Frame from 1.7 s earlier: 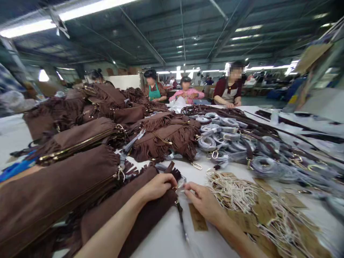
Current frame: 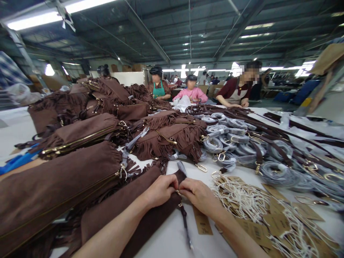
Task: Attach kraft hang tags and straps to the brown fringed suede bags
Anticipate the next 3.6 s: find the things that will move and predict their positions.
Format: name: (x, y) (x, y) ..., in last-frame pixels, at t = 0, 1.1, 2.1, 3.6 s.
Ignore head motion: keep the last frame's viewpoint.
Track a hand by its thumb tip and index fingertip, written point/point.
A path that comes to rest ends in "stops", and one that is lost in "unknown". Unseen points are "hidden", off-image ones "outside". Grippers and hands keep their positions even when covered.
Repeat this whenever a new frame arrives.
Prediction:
kraft hang tag with string: (202, 221) (201, 217) (189, 212) (177, 184)
left hand: (173, 190)/(177, 192) (169, 187)/(174, 191) (179, 183)/(178, 186) (174, 176)/(176, 172)
right hand: (182, 190)/(179, 195) (186, 191)/(178, 188) (179, 184)/(180, 191) (179, 184)/(180, 186)

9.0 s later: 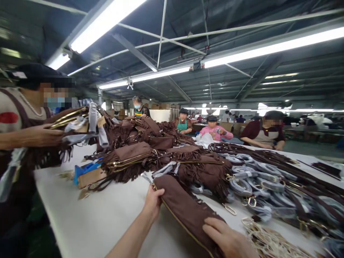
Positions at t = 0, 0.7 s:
brown fringed suede bag: (188, 211) (179, 206)
left hand: (165, 191)/(159, 181) (157, 212)/(164, 207)

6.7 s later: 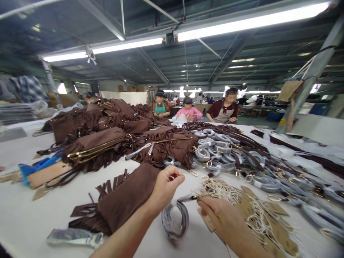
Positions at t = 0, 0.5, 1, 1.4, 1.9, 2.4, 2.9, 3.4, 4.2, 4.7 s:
brown fringed suede bag: (129, 196) (129, 196) (131, 192) (132, 192) (134, 193) (128, 194) (130, 194) (129, 196) (130, 191) (127, 189)
coiled plastic-wrapped strap with gold clasps: (175, 219) (168, 222) (189, 227) (182, 229) (172, 228) (164, 220) (165, 220) (169, 221) (153, 224) (153, 224)
left hand: (183, 178)/(181, 181) (186, 173)/(187, 178) (129, 200)/(138, 195) (120, 199)/(134, 199) (123, 195)/(128, 193) (118, 201)/(121, 202) (114, 213)/(121, 208) (117, 213)/(120, 208) (116, 204)/(120, 203) (129, 199)/(132, 197)
right hand: (202, 200)/(201, 213) (185, 181)/(186, 191) (162, 187)/(167, 197) (154, 195)/(154, 201) (143, 200)/(141, 207) (125, 207)/(127, 216) (127, 207)/(127, 217) (134, 211)/(131, 216) (133, 197)/(130, 201) (132, 195)/(135, 203)

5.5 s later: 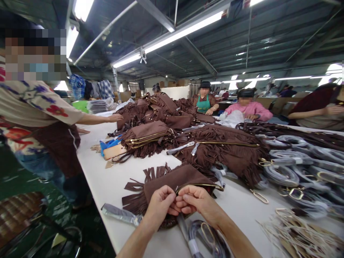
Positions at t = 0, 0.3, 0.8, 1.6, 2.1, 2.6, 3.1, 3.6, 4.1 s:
coiled plastic-wrapped strap with gold clasps: (205, 240) (205, 240) (205, 240) (205, 240) (205, 240) (205, 240) (199, 239) (194, 207) hidden
left hand: (179, 193)/(174, 198) (179, 194)/(176, 198) (177, 197)/(175, 204) (175, 200)/(174, 206) (176, 201)/(175, 207) (175, 205)/(174, 211) (162, 213)/(170, 200) (173, 200)/(177, 209) (177, 197)/(182, 207)
right hand: (181, 195)/(179, 196) (183, 190)/(180, 192) (181, 197)/(183, 198) (181, 198)/(182, 199) (180, 199)/(182, 202) (183, 202)/(184, 209) (216, 252)/(210, 252) (190, 218)/(195, 212) (187, 190)/(182, 181)

